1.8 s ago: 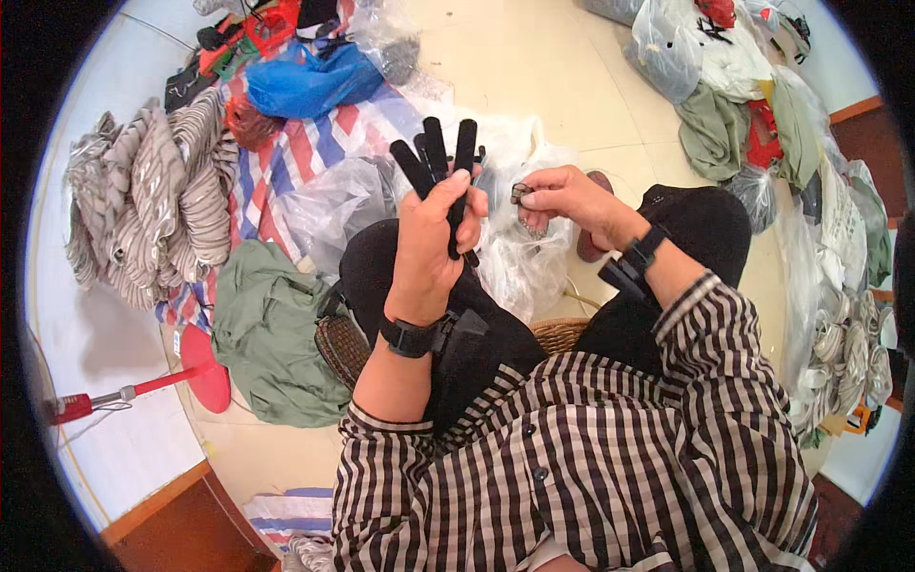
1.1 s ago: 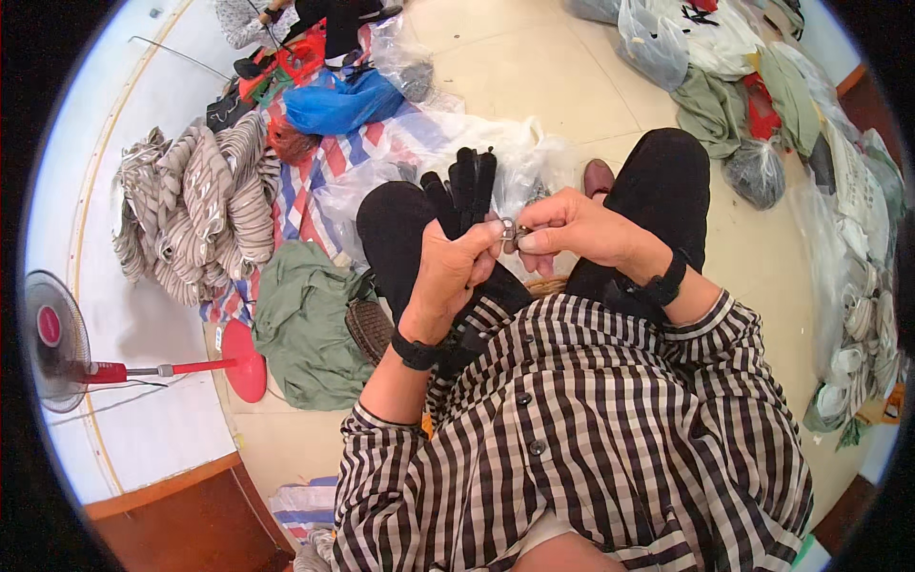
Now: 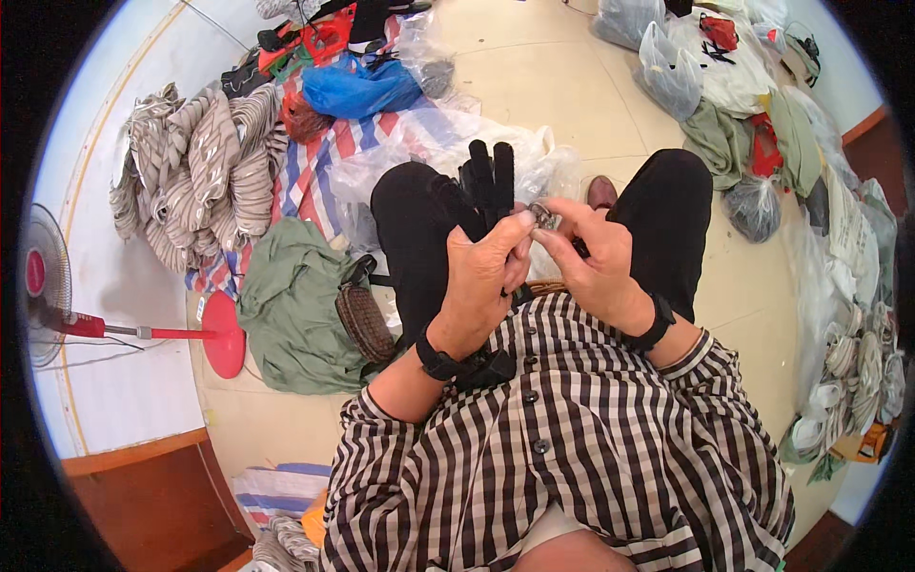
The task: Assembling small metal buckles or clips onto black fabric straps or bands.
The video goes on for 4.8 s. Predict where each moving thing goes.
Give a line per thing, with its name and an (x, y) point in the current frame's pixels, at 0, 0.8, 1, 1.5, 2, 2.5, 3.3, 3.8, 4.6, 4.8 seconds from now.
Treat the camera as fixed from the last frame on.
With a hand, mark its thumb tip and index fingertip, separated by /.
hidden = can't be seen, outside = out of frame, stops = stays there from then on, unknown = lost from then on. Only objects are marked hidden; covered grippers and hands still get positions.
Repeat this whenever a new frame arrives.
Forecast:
bunch of black fabric straps: (480, 203) (491, 218) (492, 236) (474, 233) (485, 247) (490, 242) (505, 236) (520, 254) (516, 251) (511, 244)
black fabric strap: hidden hidden (534, 226) (535, 244) (538, 246) (546, 247) (561, 252) (572, 267) (579, 263) (576, 246)
small metal buckle: (542, 216) (567, 210) (573, 213) (567, 225) (561, 231) (567, 227) (563, 246) (571, 270) (565, 277) (562, 263)
left hand: (524, 211)/(528, 228) (507, 231)/(530, 241) (521, 249)/(530, 252) (504, 241)/(513, 249) (515, 249)/(520, 242) (522, 252)/(528, 240) (539, 251)/(544, 245) (553, 276)/(555, 280) (551, 276)/(555, 270) (548, 267)/(553, 264)
right hand: (538, 233)/(546, 199) (574, 222)/(561, 196) (578, 227)/(564, 201) (580, 237)/(563, 216) (573, 240)/(557, 221) (583, 230)/(556, 218) (579, 257)/(571, 235) (588, 277)/(582, 256) (577, 285)/(568, 266) (573, 267)/(565, 251)

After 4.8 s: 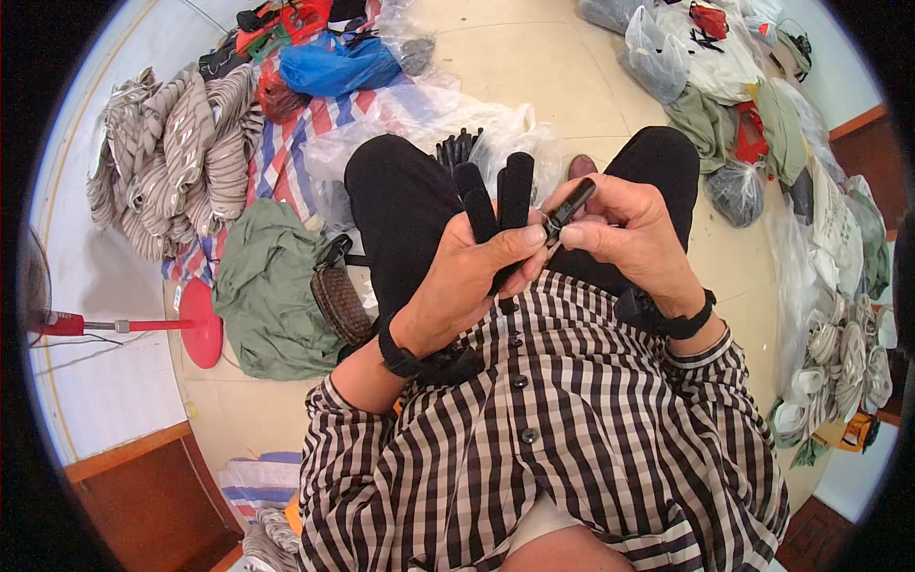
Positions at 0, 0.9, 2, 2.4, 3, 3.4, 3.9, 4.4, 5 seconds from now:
bunch of black fabric straps: (497, 207) (448, 199) (476, 212) (486, 220) (510, 226) (516, 246) (530, 246) (565, 205) (569, 173)
black fabric strap: (566, 209) (540, 213) (552, 223) (569, 228) (600, 256) (609, 280) (623, 286) (655, 261) (650, 246)
small metal buckle: (552, 227) hidden (533, 233) (548, 243) (581, 260) (587, 280) (600, 285) (637, 255) (626, 239)
left hand: (537, 230)/(542, 228) (489, 212)/(504, 219) (510, 230)/(523, 246) (517, 243)/(530, 260) (544, 260)/(551, 262) (558, 274)/(562, 281) (576, 278)/(578, 286) (615, 243)/(601, 244) (614, 224)/(602, 238)
right hand: (564, 232)/(554, 215) (561, 234)/(553, 207) (546, 240)/(537, 212) (561, 257)/(555, 224) (577, 280)/(580, 246) (587, 297)/(592, 260) (591, 303)/(606, 268) (622, 274)/(647, 236) (623, 260)/(637, 225)

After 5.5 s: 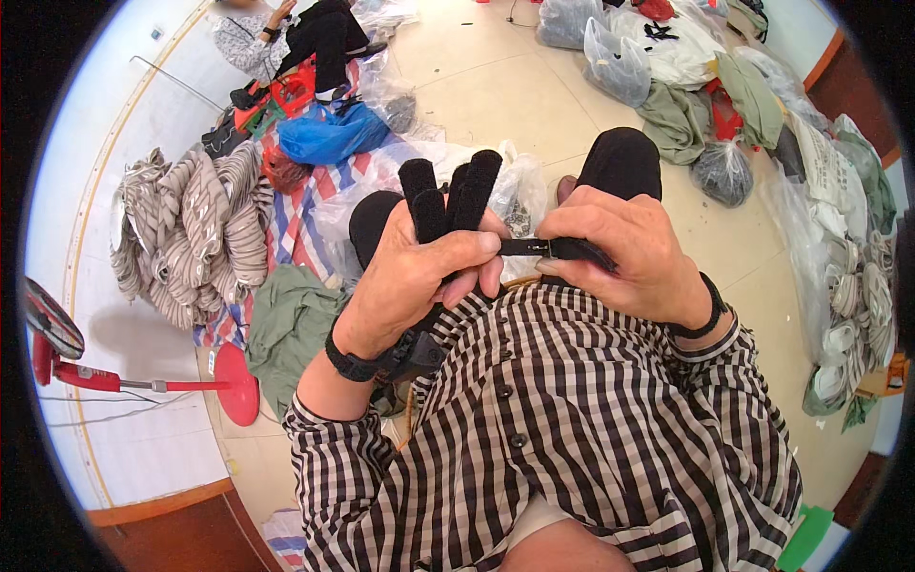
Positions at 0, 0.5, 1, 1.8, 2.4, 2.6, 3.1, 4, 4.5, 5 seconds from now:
bunch of black fabric straps: (449, 204) (473, 219) (461, 215) (468, 263) (465, 274) (470, 278) (481, 288) (495, 286) (484, 300) (475, 279)
black fabric strap: (560, 247) (555, 256) (558, 254) (555, 286) (552, 290) (552, 294) (565, 301) (526, 300) (505, 318) (549, 304)
small metal buckle: (548, 247) (531, 255) (541, 258) (534, 288) (529, 291) (528, 295) (541, 304) hidden hidden (521, 301)
left hand: (491, 237)/(500, 238) (523, 252)/(513, 257) (511, 249)/(506, 254) (512, 285)/(513, 283) (508, 294)/(509, 289) (512, 301)/(512, 299) (515, 313)/(512, 314) (512, 305)/(499, 299) (484, 319)/(494, 317) (508, 300)/(505, 311)
right hand: (551, 266)/(548, 230) (545, 270)/(529, 234) (545, 276)/(542, 245) (543, 303)/(541, 274) (536, 310)/(530, 273) (536, 315)/(533, 281) (541, 320)/(542, 286) (534, 301)/(537, 289) (526, 320)/(525, 304) (530, 325)/(513, 290)

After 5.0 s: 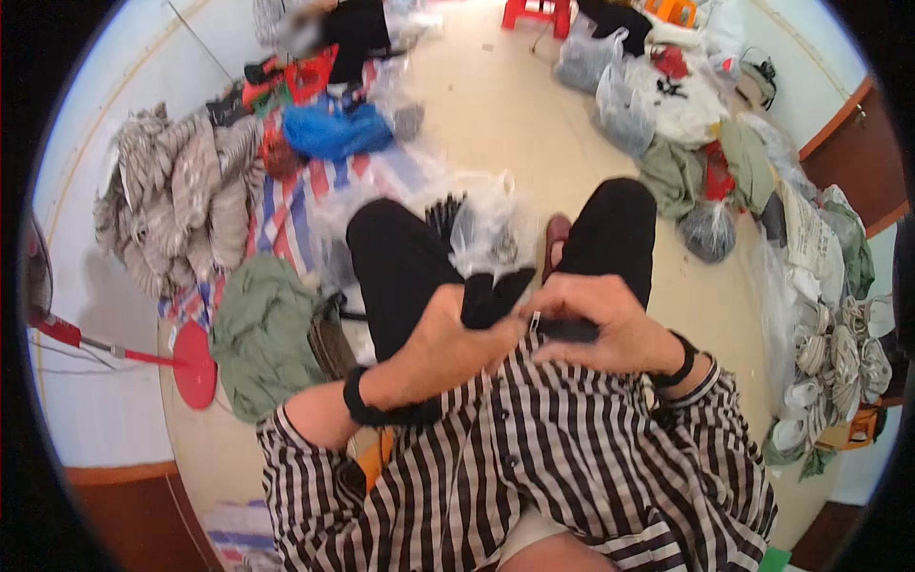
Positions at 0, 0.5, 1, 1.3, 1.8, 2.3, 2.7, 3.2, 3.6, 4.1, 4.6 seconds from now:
bunch of black fabric straps: (490, 297) (486, 297) (491, 284) (501, 293) (491, 279) (500, 287) (507, 311) (505, 313) (504, 332) (498, 279) (492, 272)
black fabric strap: (560, 329) (555, 327) (558, 328) (561, 331) (557, 323) (560, 330) (562, 318) (535, 315) (547, 303) (548, 303) (567, 300)
small metal buckle: (535, 323) (536, 327) (536, 326) (534, 329) (537, 323) (538, 331) (535, 324) (536, 318) (536, 314) (537, 308) (550, 309)
left hand: (521, 321)/(515, 332) (518, 321)/(518, 332) (525, 321)/(516, 321) (524, 317)/(507, 331) (521, 318)/(519, 321) (529, 328)/(524, 325) (515, 318)/(507, 318) (508, 316)/(504, 312) (503, 336)/(514, 328) (525, 306)/(521, 323) (524, 305)/(529, 311)
right hand: (539, 347)/(529, 312) (541, 339)/(539, 312) (546, 336)/(537, 307) (545, 345)/(539, 312) (549, 334)/(540, 306) (550, 339)/(541, 311) (549, 334)/(534, 306) (539, 324)/(537, 311) (527, 333)/(530, 320) (539, 324)/(535, 290) (547, 326)/(546, 293)

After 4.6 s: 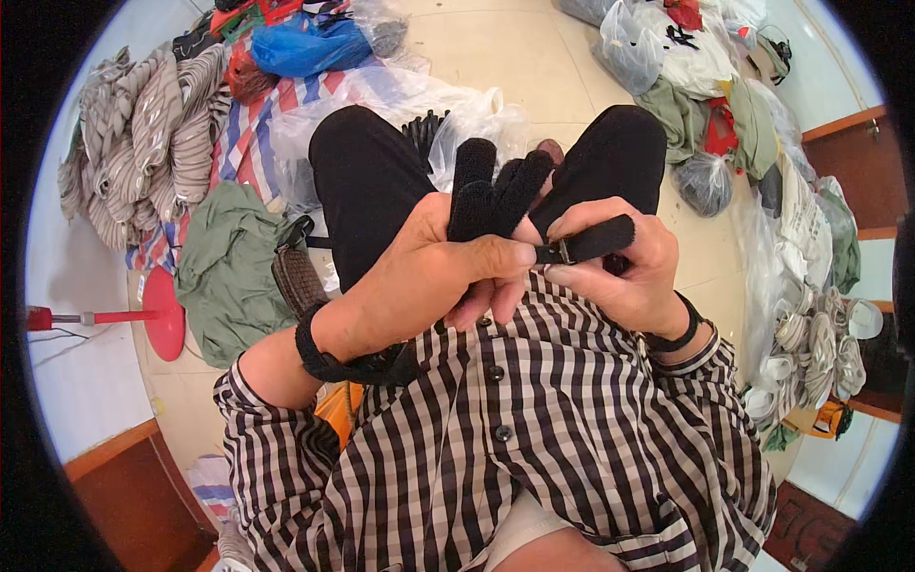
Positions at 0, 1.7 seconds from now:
bunch of black fabric straps: (490, 199) (509, 221)
black fabric strap: (583, 245) (609, 279)
small metal buckle: (559, 252) (583, 273)
left hand: (532, 246)/(534, 253) (552, 270)/(549, 270)
right hand: (553, 272)/(557, 232) (562, 293)/(593, 250)

